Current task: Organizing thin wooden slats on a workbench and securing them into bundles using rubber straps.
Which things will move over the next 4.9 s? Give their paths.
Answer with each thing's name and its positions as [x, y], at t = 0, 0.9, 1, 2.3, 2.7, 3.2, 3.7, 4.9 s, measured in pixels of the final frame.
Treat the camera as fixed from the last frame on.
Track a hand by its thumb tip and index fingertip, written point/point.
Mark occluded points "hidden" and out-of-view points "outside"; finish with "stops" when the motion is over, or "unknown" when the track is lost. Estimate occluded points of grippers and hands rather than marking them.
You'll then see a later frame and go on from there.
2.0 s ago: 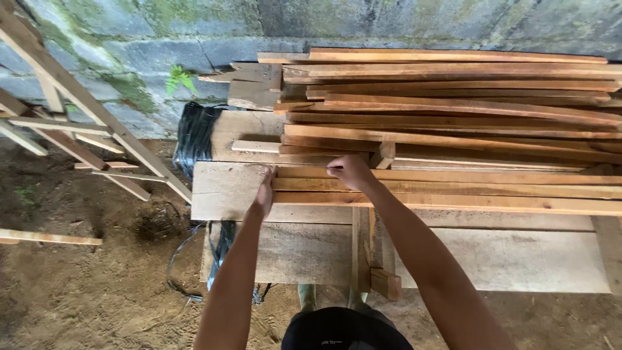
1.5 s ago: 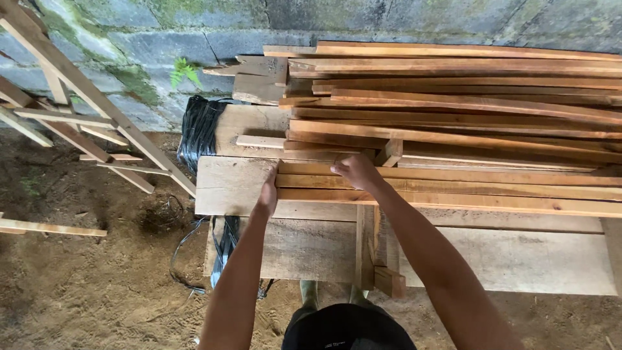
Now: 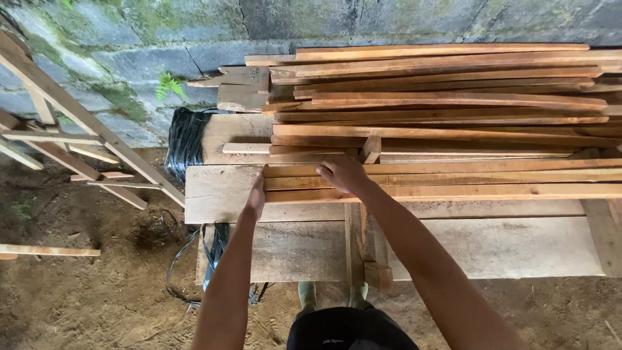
orange wooden slat stack with dark knot: [470, 192] [469, 186] [472, 184] [473, 184] [476, 183] [477, 182] [486, 184] [502, 183]
yellowish wooden slat stack: [470, 179] [470, 174] [473, 171] [476, 171] [480, 170] [481, 168] [491, 171] [508, 169]
reddish-brown wooden slat stack: [470, 167] [469, 162] [472, 159] [477, 159] [480, 158] [481, 157] [488, 159] [503, 158]
left hand: [260, 164]/[263, 163] [320, 202]/[327, 165] [322, 201]/[327, 165] [399, 198]/[407, 156] [403, 197]/[409, 154] [421, 196]/[419, 151] [433, 200]/[441, 154] [429, 199]/[443, 154]
right hand: [319, 170]/[322, 169] [349, 199]/[347, 167] [349, 197]/[347, 166] [444, 193]/[446, 155] [445, 192]/[448, 155] [447, 193]/[450, 151] [443, 198]/[449, 155] [546, 189]/[554, 151]

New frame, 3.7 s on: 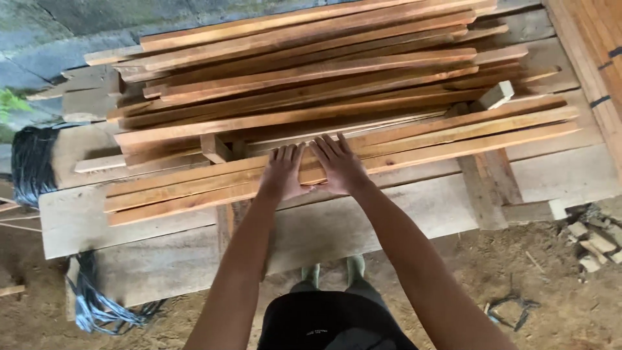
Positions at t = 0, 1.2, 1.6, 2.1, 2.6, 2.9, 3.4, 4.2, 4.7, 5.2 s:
orange wooden slat stack with dark knot: [348, 169] [356, 168] [356, 167] [355, 171] [355, 173] [358, 172] [357, 168] [360, 185] [365, 208] [369, 222]
yellowish wooden slat stack: [346, 157] [358, 154] stops
reddish-brown wooden slat stack: [342, 145] [355, 142] stops
left hand: [307, 189]/[304, 142] [306, 189]/[309, 141] [309, 188]/[324, 155] [299, 187]/[329, 161] [299, 189]/[327, 163] [312, 166]/[328, 160] [306, 165]/[323, 150] [312, 184]/[322, 166] [313, 211]/[322, 193] [318, 226]/[325, 207]
right hand: [316, 187]/[310, 143] [412, 165]/[411, 127] [414, 165]/[413, 126] [419, 173]/[414, 135] [427, 168]/[413, 139] [425, 170]/[415, 141] [425, 165]/[414, 134] [429, 180]/[422, 148] [434, 202]/[430, 171] [439, 215]/[438, 189]

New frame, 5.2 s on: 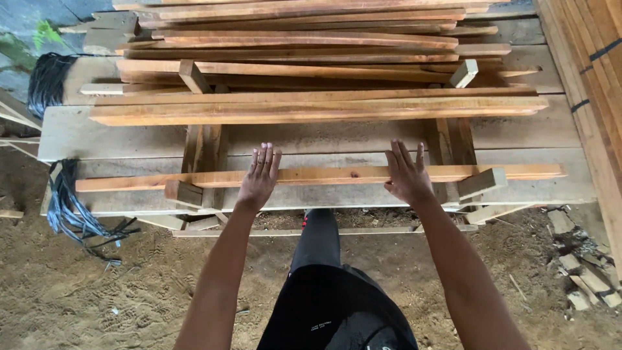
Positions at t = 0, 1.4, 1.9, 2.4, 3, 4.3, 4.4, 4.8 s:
left hand: [272, 168]/[279, 150] [311, 189]/[310, 173] [252, 191]/[246, 179] [262, 169]/[246, 184] [263, 159]/[244, 177] [251, 153]/[246, 159] [249, 152]/[244, 159] [248, 148]/[242, 156]
right hand: [393, 182]/[389, 151] [355, 186]/[362, 175] [396, 191]/[412, 178] [396, 160]/[422, 179] [388, 158]/[412, 180] [394, 157]/[405, 167] [394, 158]/[404, 169] [398, 148]/[412, 162]

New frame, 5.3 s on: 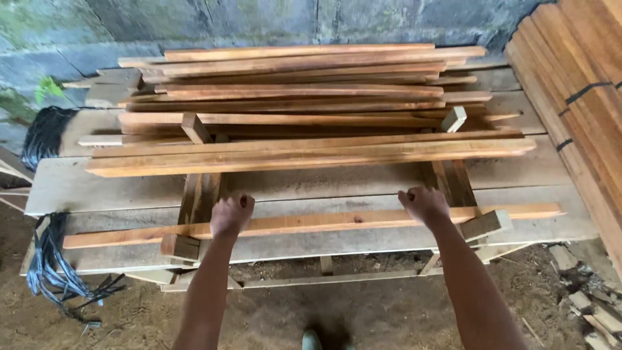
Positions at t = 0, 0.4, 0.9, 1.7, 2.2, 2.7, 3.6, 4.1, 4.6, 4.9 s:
orange wooden slat stack with dark knot: [321, 222] [322, 234] [320, 237] [326, 235] [326, 235] [324, 229] stops
left hand: [250, 201]/[244, 208] [243, 213]/[232, 219] [249, 213]/[241, 221] [255, 216]/[250, 223] [257, 215]/[254, 221] [261, 166]/[257, 181] [251, 162]/[248, 183] [253, 164]/[252, 183] [254, 163]/[259, 182] [254, 162]/[258, 181]
right hand: [400, 197]/[411, 209] [405, 205]/[419, 215] [403, 214]/[419, 222] [409, 209]/[419, 221] [408, 214]/[415, 222] [416, 162]/[416, 185] [417, 161]/[408, 174] stops

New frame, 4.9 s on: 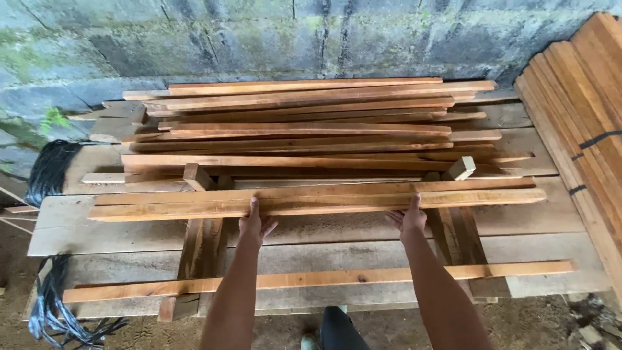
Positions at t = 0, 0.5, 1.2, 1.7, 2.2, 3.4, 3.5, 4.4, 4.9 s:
yellowish wooden slat stack: [321, 203] [322, 202] [318, 208] [321, 222] [317, 219] [316, 258] [319, 260] [319, 257] [317, 254]
left hand: [252, 198]/[256, 214] [253, 197]/[256, 213] [251, 204]/[249, 219] [245, 210]/[227, 207] [268, 220]/[251, 217] [269, 254]/[254, 256] [268, 253]/[255, 260] [272, 251]/[268, 255] [240, 247]/[237, 256]
right hand: [419, 194]/[406, 210] [420, 193]/[411, 207] [421, 198]/[413, 210] [428, 197]/[437, 198] [379, 212]/[389, 209] [389, 252]/[402, 248] [389, 256]/[403, 252] [380, 245]/[388, 252] [399, 237]/[411, 249]

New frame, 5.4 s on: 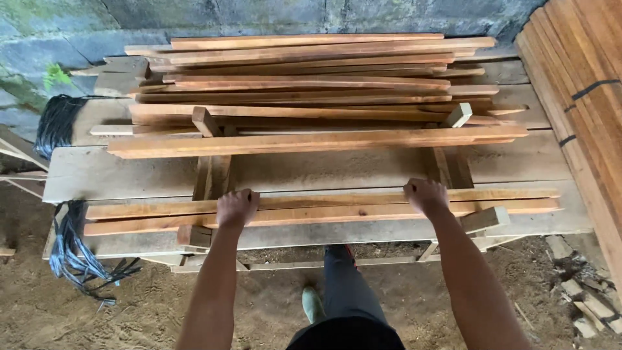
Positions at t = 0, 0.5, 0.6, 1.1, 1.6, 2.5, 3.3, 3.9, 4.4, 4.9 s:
reddish-brown wooden slat stack: [319, 142] [319, 142] [319, 142] [317, 143] [316, 146] [320, 142] [316, 175] [320, 193] stops
left hand: [252, 197]/[250, 204] [258, 201]/[248, 201] [259, 196]/[249, 190] [269, 160]/[264, 145] [270, 163]/[266, 148] [274, 140]/[266, 150] [275, 168]/[266, 176] [268, 189]/[264, 198] [268, 190]/[266, 194] [272, 191]/[269, 192]
right hand: [410, 189]/[410, 195] [395, 191]/[402, 188] [387, 175]/[393, 173] [372, 156]/[379, 148] [373, 157]/[377, 146] [363, 138]/[373, 143] [366, 168]/[376, 177] [374, 189]/[382, 189] [382, 183]/[392, 187] [381, 184]/[389, 185]

